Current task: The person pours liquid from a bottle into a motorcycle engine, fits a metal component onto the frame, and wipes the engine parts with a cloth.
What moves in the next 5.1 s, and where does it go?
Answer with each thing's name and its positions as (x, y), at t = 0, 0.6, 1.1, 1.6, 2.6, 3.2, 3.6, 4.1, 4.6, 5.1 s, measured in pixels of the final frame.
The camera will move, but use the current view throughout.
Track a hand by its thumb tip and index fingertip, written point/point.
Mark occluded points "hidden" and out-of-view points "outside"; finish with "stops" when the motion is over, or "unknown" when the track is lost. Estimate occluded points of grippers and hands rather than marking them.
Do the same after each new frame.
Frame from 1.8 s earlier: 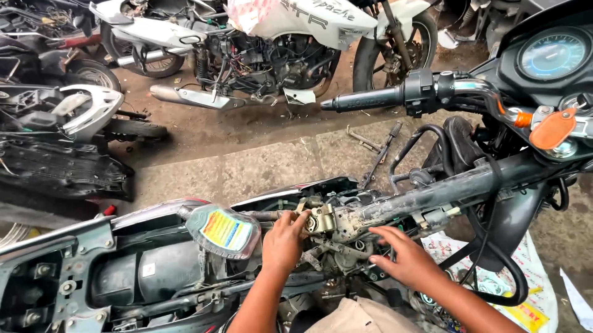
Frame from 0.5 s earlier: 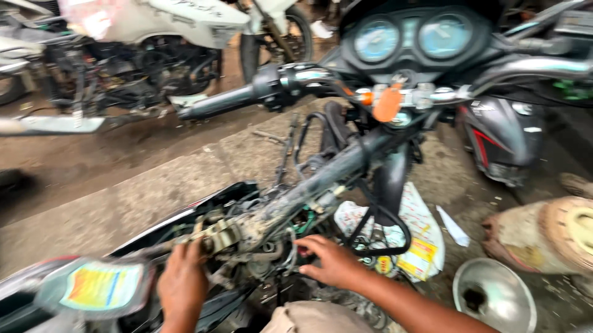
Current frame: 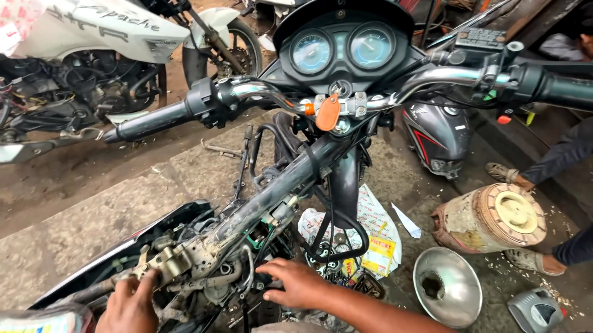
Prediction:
metal rocker arm assembly: (167, 265) (167, 265) (167, 265) (167, 265) (167, 265) (167, 265) (167, 265) (167, 265) (163, 282) (159, 283)
left hand: (145, 294)/(155, 272) (168, 291)/(172, 265) (171, 300)/(175, 278) (170, 299)/(176, 283) (163, 306)/(170, 282) (165, 298)/(171, 280) (174, 293)/(159, 270) (170, 297)/(153, 274) (167, 298)/(158, 276) (167, 299)/(162, 283)
right hand: (268, 300)/(258, 272) (285, 294)/(273, 266) (279, 284)/(270, 257) (275, 290)/(263, 264) (274, 290)/(262, 264) (268, 288)/(258, 263) (208, 290)/(201, 267) (184, 299)/(187, 283) (176, 293)/(173, 269) (169, 306)/(158, 275)

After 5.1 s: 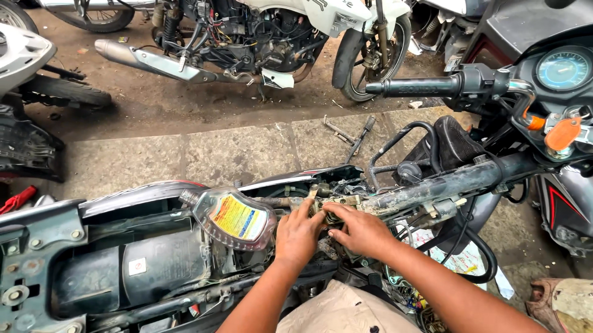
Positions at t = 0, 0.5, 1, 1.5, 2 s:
right hand: (330, 234)/(326, 205) (337, 229)/(335, 205) (336, 229)/(337, 204) (327, 240)/(337, 204) (340, 219)/(343, 207)

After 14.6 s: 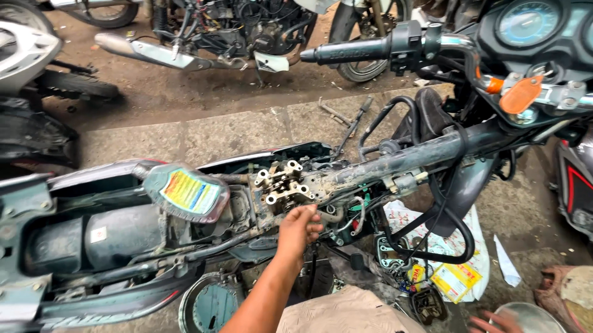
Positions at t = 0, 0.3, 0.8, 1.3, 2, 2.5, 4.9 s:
left hand: (308, 209)/(311, 209) (297, 234)/(292, 229) (256, 253)/(247, 236) (262, 230)/(263, 197) (259, 231)/(277, 194) (261, 231)/(279, 193) (265, 204)/(289, 182)
right hand: (486, 317)/(463, 300) (372, 266)/(365, 252) (298, 239)/(307, 200) (288, 237)/(304, 210) (283, 240)/(285, 208) (288, 239)/(302, 203) outside

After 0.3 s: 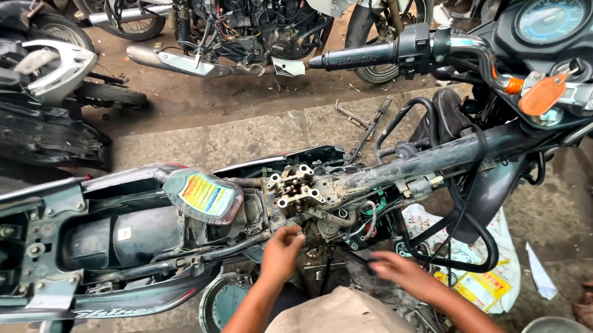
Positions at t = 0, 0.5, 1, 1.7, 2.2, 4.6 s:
left hand: (304, 237)/(300, 231) (263, 255)/(255, 238) (269, 233)/(270, 201) (267, 234)/(284, 197) (268, 233)/(285, 196) (273, 207)/(296, 185)
right hand: (381, 271)/(375, 256) (304, 242)/(314, 203) (295, 240)/(311, 213) (290, 243)/(292, 211) (295, 242)/(309, 206) outside

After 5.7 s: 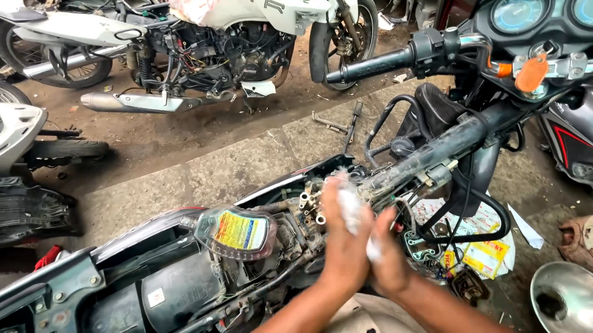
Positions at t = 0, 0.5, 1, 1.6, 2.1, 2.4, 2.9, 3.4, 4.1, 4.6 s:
metal rocker arm assembly: (313, 205) (313, 205) (313, 205) (313, 205) (313, 205) (312, 192) (314, 188) (330, 202) (315, 211) (323, 216)
white cloth: (352, 209) (338, 205) (332, 219) (337, 233) (315, 201) (348, 190) (353, 197) (355, 190) (314, 207) (364, 221)
left hand: (386, 229)/(343, 185) (337, 196)/(336, 189) (304, 198)/(365, 204) (295, 238)/(338, 245) (319, 229)/(289, 193) (326, 229)/(295, 192) (325, 217)/(308, 197) (335, 238)/(314, 196) (328, 235)/(313, 216) (328, 239)/(313, 210)
right hand: (393, 208)/(341, 206) (336, 264)/(331, 226) (341, 247)/(329, 208) (349, 233)/(345, 229) (327, 223)/(320, 214) (357, 201)/(348, 190) (349, 206)/(358, 187) (351, 200)/(360, 181) (331, 236)/(323, 212) (378, 217)/(368, 210)

